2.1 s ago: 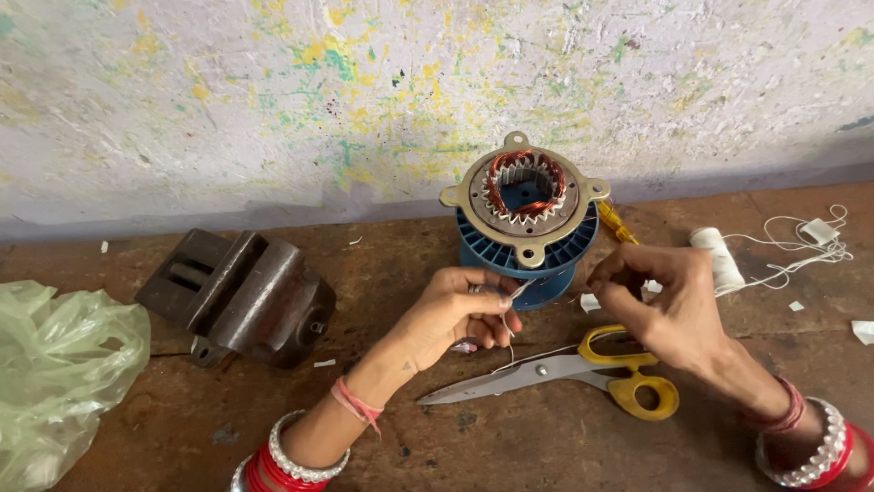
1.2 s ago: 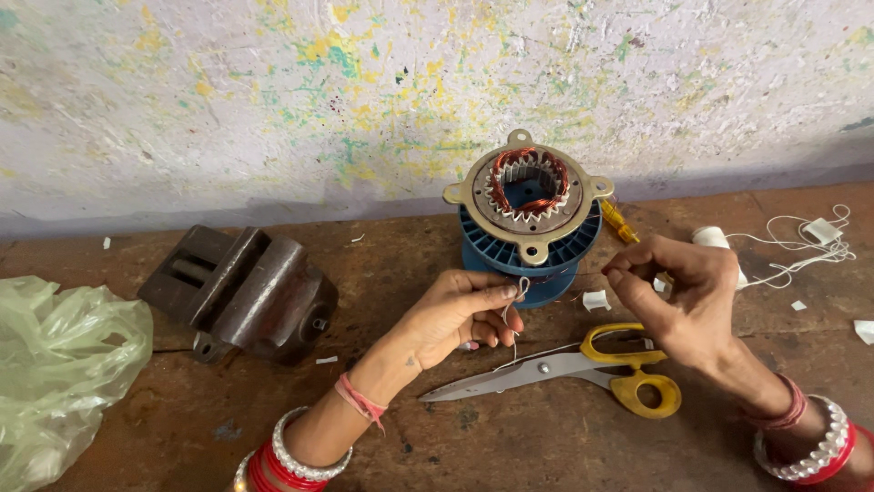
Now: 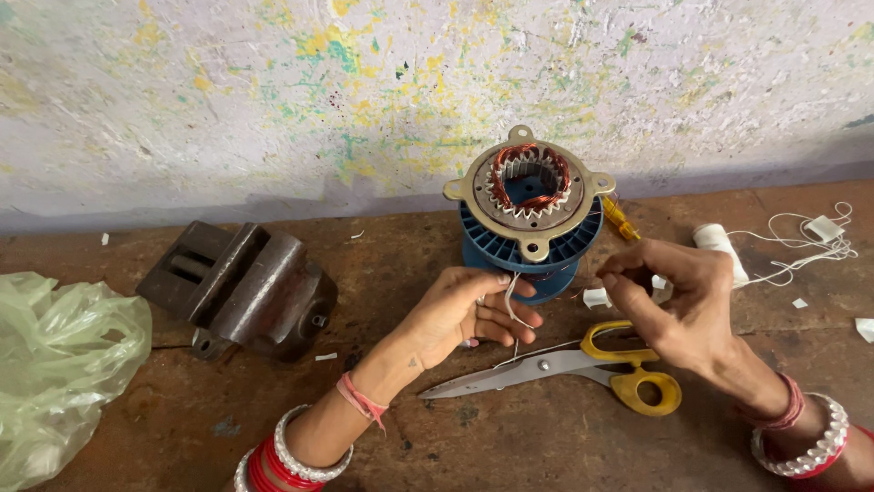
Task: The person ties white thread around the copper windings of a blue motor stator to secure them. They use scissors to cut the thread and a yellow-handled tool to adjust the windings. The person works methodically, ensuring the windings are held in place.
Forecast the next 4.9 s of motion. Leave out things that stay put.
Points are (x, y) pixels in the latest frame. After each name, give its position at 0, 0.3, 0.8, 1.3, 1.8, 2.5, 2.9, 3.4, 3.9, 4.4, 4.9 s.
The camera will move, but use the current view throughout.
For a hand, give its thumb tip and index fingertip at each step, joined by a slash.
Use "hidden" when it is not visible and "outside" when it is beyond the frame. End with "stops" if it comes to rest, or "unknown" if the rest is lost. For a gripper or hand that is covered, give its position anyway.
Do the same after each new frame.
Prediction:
white thread: (509, 303) (515, 315) (516, 312) (515, 323) (521, 323) (527, 313) (526, 315) (528, 315) (525, 297) (559, 312) (558, 306)
thin copper wire piece: (590, 276) (575, 285) (588, 287) (571, 295) (538, 310) (546, 302) (548, 297) (545, 301) (589, 279) (567, 304) (571, 295)
left hand: (504, 276)/(527, 294) (519, 290)/(529, 311) (513, 288)/(535, 301) (518, 297)/(527, 298) (520, 298)/(535, 295) (523, 293)/(526, 296) (520, 294)/(521, 304) (527, 294)/(530, 305) (513, 287)/(518, 286) (543, 326)/(547, 316) (540, 317)/(547, 315)
right hand: (619, 275)/(610, 274) (596, 287)/(591, 288) (611, 284)/(618, 293) (592, 282)/(602, 289) (554, 320)/(545, 303) (558, 313)/(552, 302) (567, 307)/(553, 292) (562, 311)/(557, 302) (611, 276)/(606, 288) (584, 307)/(580, 316) (593, 292)/(584, 299)

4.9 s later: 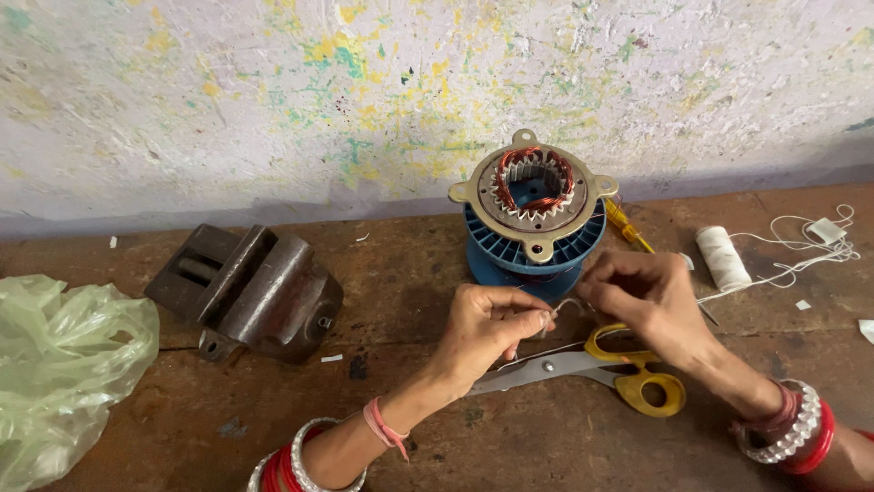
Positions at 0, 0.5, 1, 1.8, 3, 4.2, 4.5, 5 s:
white thread: (560, 306) (542, 305) (546, 307) (538, 306) (538, 314) (537, 313) (530, 332) (515, 347)
thin copper wire piece: (574, 295) (548, 312) (554, 313) (552, 309) (579, 291) (554, 303) (551, 306) (564, 300)
left hand: (542, 317)/(549, 316) (536, 310)/(542, 308) (540, 319)/(545, 314) (533, 305)/(537, 304) (528, 298)/(539, 299) (527, 304)/(541, 296) (532, 308)/(541, 298) (529, 305)/(511, 283)
right hand: (595, 292)/(587, 299) (561, 319)/(552, 310) (566, 318)/(561, 316) (568, 319)/(560, 315) (604, 294)/(596, 293) (572, 325)/(587, 287) (565, 329)/(576, 305) (575, 334)/(582, 333)

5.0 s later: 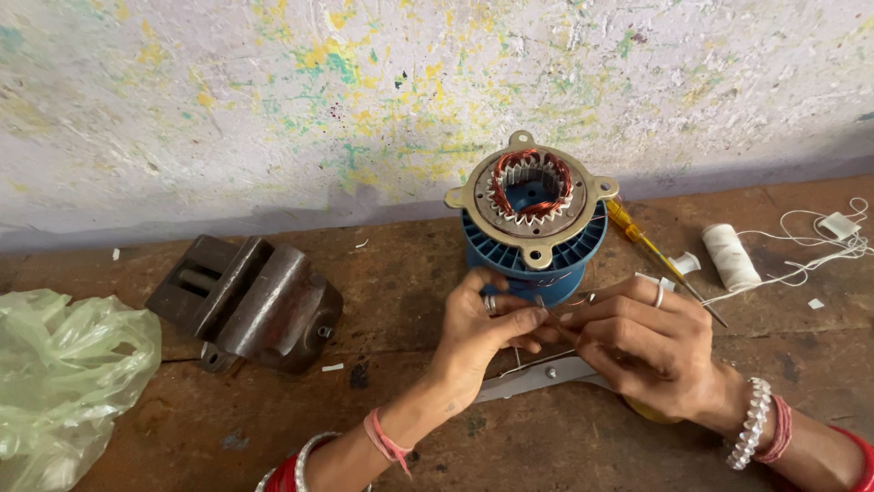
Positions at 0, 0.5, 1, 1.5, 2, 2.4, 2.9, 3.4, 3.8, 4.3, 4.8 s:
white thread: (519, 353) (520, 355) (537, 359) (535, 368) (536, 337) (545, 359) (551, 339) (546, 359) (543, 361) (522, 361) (555, 365)
thin copper wire piece: (568, 305) (566, 305) (561, 317) (556, 322) (554, 306) (565, 309) (561, 307) (569, 318) (566, 305) (560, 294) (572, 317)
left hand: (533, 310)/(514, 287) (529, 300)/(543, 309) (548, 320)/(560, 317) (538, 343)/(526, 369) (532, 307)/(541, 326) (550, 326)/(543, 334) (538, 301)/(560, 324) (555, 325)/(559, 351) (550, 318)/(551, 311) (531, 309)/(538, 330) (552, 340)/(555, 361)
right hand: (580, 340)/(587, 339) (581, 346)/(586, 337) (582, 328)/(579, 322) (558, 349)/(547, 285) (574, 323)/(567, 296) (588, 303)/(591, 298) (586, 317)/(582, 306) (590, 316)/(589, 301) (584, 307)/(583, 298) (588, 300)/(591, 289) (591, 306)/(600, 297)

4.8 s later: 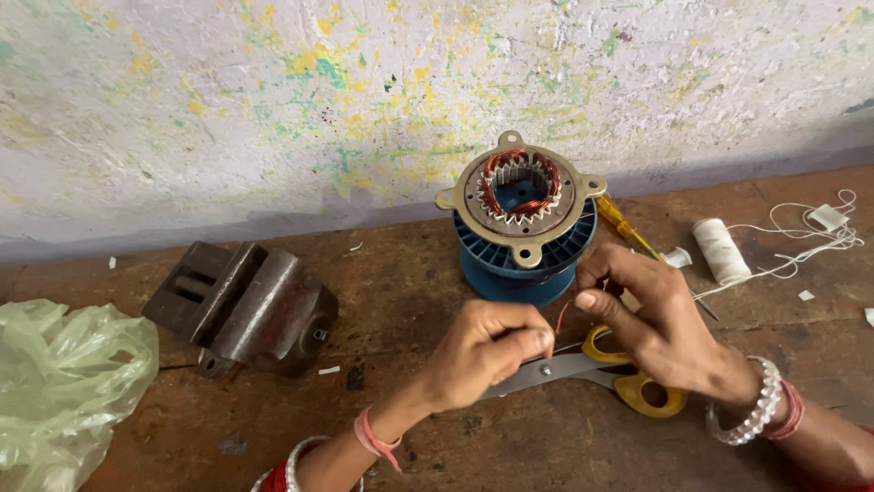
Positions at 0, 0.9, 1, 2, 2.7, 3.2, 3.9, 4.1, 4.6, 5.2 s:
white thread: (546, 361) (544, 354) (543, 353) (513, 360) (513, 345) (528, 355) (513, 343) stops
thin copper wire piece: (563, 313) (550, 330) (546, 328) (545, 321) (541, 300) (550, 337) (539, 307) stops
left hand: (543, 336)/(547, 357) (534, 326)/(533, 357) (535, 326)/(534, 357) (533, 328)/(537, 333) (518, 304)/(520, 306) (544, 332)/(543, 326) (519, 313)/(522, 308) (520, 314)/(523, 309) stops
right hand: (581, 301)/(590, 292) (566, 336)/(551, 318) (580, 337)/(554, 314) (583, 337)/(561, 312) (594, 308)/(559, 288) (565, 330)/(553, 311) (556, 347)/(551, 309) (560, 333)/(563, 303) (574, 296)/(567, 324) (562, 331)/(559, 302)

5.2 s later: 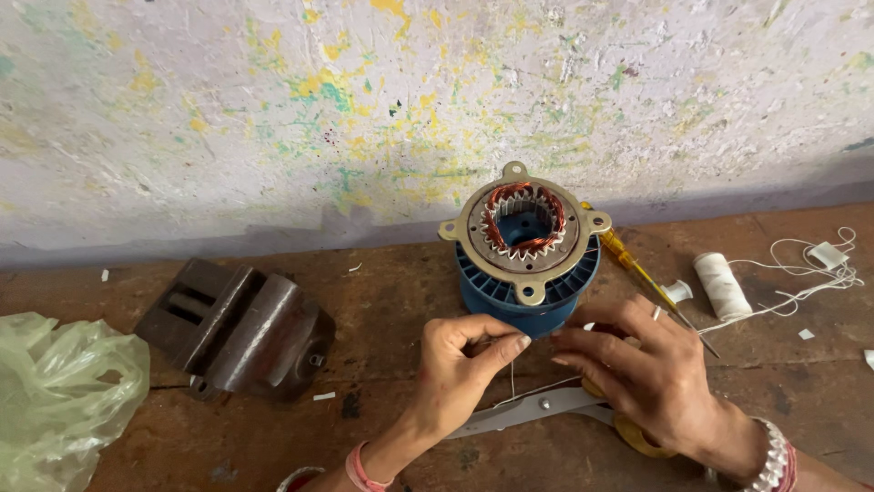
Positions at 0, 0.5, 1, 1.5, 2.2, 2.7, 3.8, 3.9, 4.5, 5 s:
white thread: (513, 374) (515, 372) (503, 332) (532, 311) (540, 356) (534, 372) (527, 392) (525, 392) (524, 400) (519, 350)
thin copper wire piece: (542, 338) (548, 332) (574, 296) (627, 265) (550, 353) (557, 351) (552, 357) (552, 357) (555, 365) (558, 369)
left hand: (520, 341)/(524, 344) (519, 326)/(532, 332) (488, 294)/(517, 334) (509, 332)/(511, 342) (535, 352)/(540, 340) (537, 357)/(544, 349) (543, 365)/(553, 359) (543, 365)/(553, 359) (543, 371)/(551, 366) (547, 365)/(555, 362)
right hand: (567, 363)/(564, 335) (572, 337)/(568, 332) (614, 291)/(602, 302) (672, 256)/(663, 262) (594, 378)/(569, 354) (575, 356)/(579, 358) (571, 376)/(562, 343) (580, 378)/(561, 345) (598, 384)/(561, 353) (576, 373)/(570, 356)

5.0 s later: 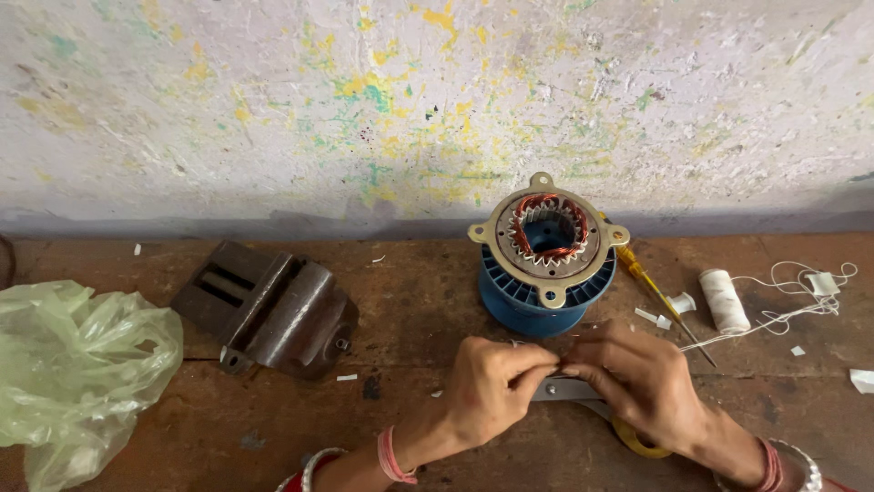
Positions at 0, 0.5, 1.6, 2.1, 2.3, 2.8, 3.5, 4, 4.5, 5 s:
white thread: (526, 347) (522, 342) (538, 371) (540, 375) (521, 342) (529, 383) (524, 394) (524, 395) (538, 366) (528, 381)
thin copper wire piece: (561, 366) (559, 359) (556, 346) (562, 359) (563, 358) (567, 353) (569, 369) (568, 372) (562, 340) (558, 359)
left hand: (552, 362)/(559, 359) (531, 367)/(548, 353) (533, 353)/(543, 349) (540, 361)/(549, 357) (533, 360)/(542, 353) (547, 354)/(553, 354) (546, 370)/(554, 373) (546, 367)/(551, 370) (537, 342)/(544, 340) (536, 364)/(543, 358)
right hand: (577, 371)/(573, 355) (571, 361)/(567, 348) (578, 374)/(579, 344) (578, 369)/(585, 353) (582, 353)/(591, 370) (581, 358)/(588, 338) (581, 366)/(585, 341) (584, 367)/(591, 349) (596, 349)/(588, 344) (581, 374)/(580, 348)

